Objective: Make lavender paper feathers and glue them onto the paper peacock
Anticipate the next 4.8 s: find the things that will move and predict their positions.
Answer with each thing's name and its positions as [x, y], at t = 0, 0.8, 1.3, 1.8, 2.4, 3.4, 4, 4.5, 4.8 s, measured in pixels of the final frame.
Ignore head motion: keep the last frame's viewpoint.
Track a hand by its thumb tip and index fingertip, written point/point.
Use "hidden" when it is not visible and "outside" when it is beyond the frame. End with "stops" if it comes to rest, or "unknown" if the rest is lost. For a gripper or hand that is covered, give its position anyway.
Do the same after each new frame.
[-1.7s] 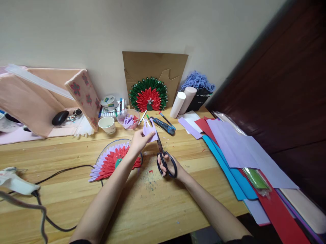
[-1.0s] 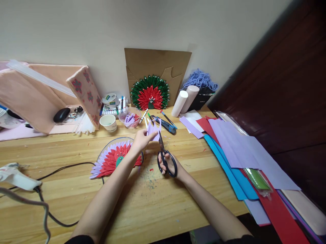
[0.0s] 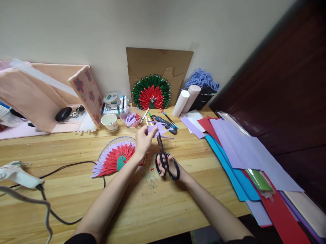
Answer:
black scissors: [164, 157] [162, 160] [165, 156] [166, 155] [165, 155] [178, 144] stops
jagged lavender paper scrap: [158, 130] [160, 137] [160, 137] [160, 137] [160, 137] [160, 137] hidden hidden hidden
small lavender paper feather: hidden [152, 127] [156, 128] [158, 132] [160, 135] [157, 133] [166, 147] stops
left hand: [158, 128]/[153, 135] [154, 124]/[152, 131] [158, 128]/[156, 133] [161, 132]/[157, 137] [161, 133]/[157, 138] [162, 135]/[157, 132] [170, 149]/[166, 145] [169, 148]/[166, 147] [168, 148]/[168, 149]
right hand: [170, 157]/[158, 165] [165, 162]/[159, 168] [169, 156]/[160, 163] [171, 153]/[160, 162] [170, 154]/[160, 162] [179, 145]/[182, 146] [170, 146]/[167, 146] [170, 147]/[168, 147] [170, 148]/[170, 148]

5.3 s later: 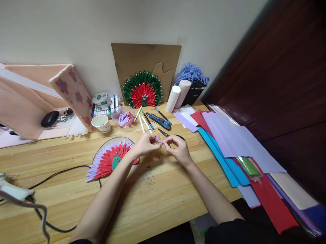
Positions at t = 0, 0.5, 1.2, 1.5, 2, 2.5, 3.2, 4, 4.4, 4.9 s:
left hand: [162, 146]/[161, 146] [162, 145]/[162, 149] [158, 145]/[159, 147] [157, 141]/[160, 140] [162, 144]/[164, 144] [161, 144]/[163, 145] [164, 144]/[164, 146] [160, 143]/[161, 144] [158, 138]/[158, 133] [162, 139]/[161, 140]

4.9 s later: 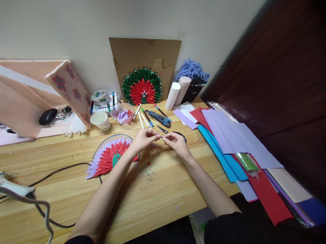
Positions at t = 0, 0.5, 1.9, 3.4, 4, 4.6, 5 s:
small lavender paper feather: [161, 137] [161, 137] [161, 137] [160, 136] [143, 148] [64, 189] outside
white hot glue gun: [10, 186] [10, 186] [10, 186] [10, 186] [10, 186] [10, 186] [16, 192]
left hand: [162, 136]/[160, 137] [162, 136]/[160, 138] [161, 136]/[160, 139] [160, 133]/[159, 138] [148, 144]/[146, 159] [62, 184]/[72, 192] outside/[2, 226]
right hand: [162, 139]/[163, 139] [163, 138]/[164, 139] [162, 139]/[163, 139] [165, 139]/[163, 138] [155, 152]/[150, 152] [98, 168]/[92, 168] [17, 202]/[25, 188]

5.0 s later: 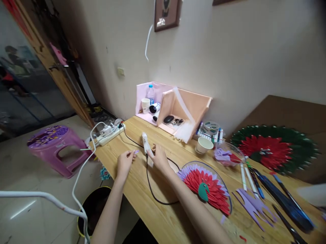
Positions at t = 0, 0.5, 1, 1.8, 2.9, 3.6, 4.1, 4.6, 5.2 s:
small lavender paper feather: [135, 153] [135, 148] [135, 148] [133, 148] [160, 161] [225, 177] [225, 182] [225, 186] [228, 192]
white hot glue gun: [147, 144] [150, 146] [150, 152] [150, 152] [144, 134] stops
left hand: [136, 151]/[136, 155] [134, 147]/[136, 150] [134, 147]/[136, 151] [132, 146]/[133, 150] [159, 158]/[159, 163] [228, 176]/[219, 181] [227, 180]/[221, 186] [229, 185]/[225, 187] [228, 188]/[230, 194]
right hand: [149, 151]/[152, 147] [148, 154]/[146, 153] [149, 160]/[146, 155] [149, 158]/[146, 159] [172, 157]/[168, 155] [235, 185]/[229, 178] [226, 187]/[225, 182] [228, 190]/[227, 187] [235, 196]/[234, 196]

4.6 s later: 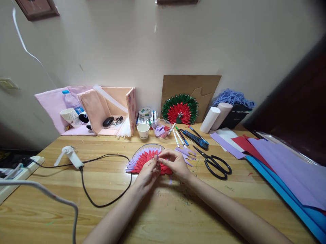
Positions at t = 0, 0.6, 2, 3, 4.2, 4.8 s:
small lavender paper feather: [157, 157] [159, 162] [170, 157] stops
left hand: [158, 155]/[160, 158] [158, 158]/[164, 161] [172, 160]/[172, 162] [169, 157]/[167, 160] [168, 157]/[168, 160] unknown
right hand: [159, 160]/[158, 158] [160, 162]/[161, 162] [181, 157]/[180, 158] [175, 160]/[173, 160] [171, 160]/[173, 161] [172, 160]/[173, 161]

